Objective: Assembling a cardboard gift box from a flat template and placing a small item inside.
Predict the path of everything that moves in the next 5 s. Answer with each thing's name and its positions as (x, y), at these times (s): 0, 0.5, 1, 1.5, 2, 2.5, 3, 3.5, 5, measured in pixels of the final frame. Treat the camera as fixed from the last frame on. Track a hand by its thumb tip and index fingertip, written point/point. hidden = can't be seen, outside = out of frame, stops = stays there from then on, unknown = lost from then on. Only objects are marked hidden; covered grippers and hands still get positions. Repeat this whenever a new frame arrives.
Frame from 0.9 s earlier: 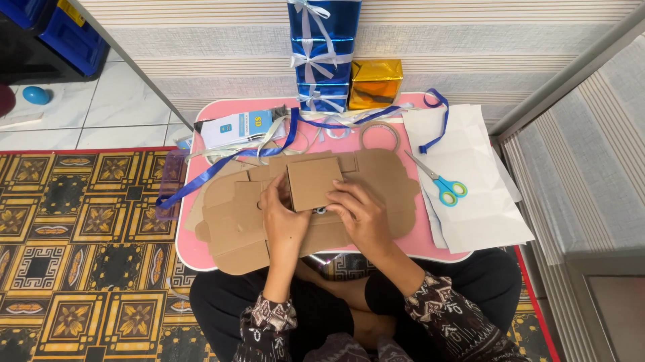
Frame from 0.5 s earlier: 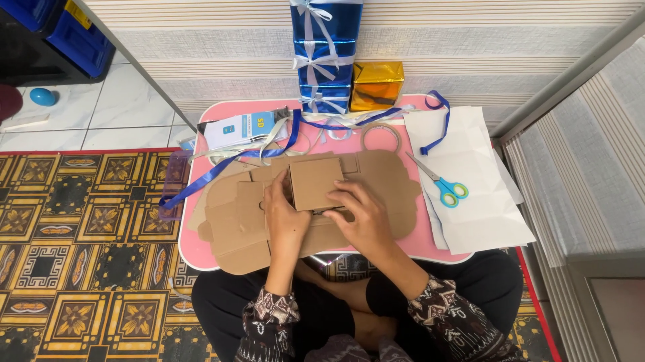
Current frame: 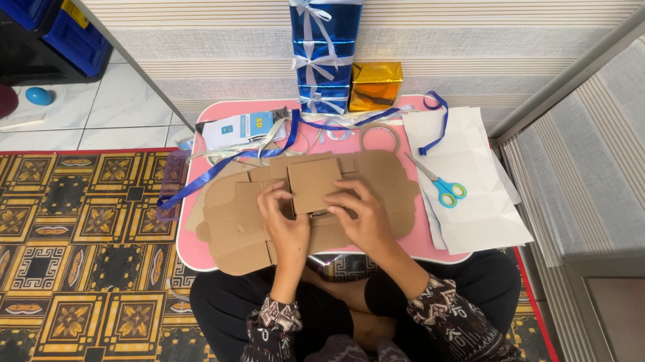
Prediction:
left hand: (304, 200)/(290, 198) (309, 215)/(309, 197) (314, 217)/(306, 192) (313, 216)/(295, 183) (306, 212)/(292, 186) (304, 214)/(293, 185) (304, 213)/(294, 184) (305, 214)/(295, 183) (309, 201)/(311, 193)
right hand: (329, 205)/(322, 200) (328, 205)/(322, 200) (322, 212)/(319, 191) (322, 208)/(316, 189) (316, 207)/(315, 198) (338, 203)/(316, 192) (339, 199)/(321, 200) (329, 206)/(318, 195) (347, 187)/(350, 165)

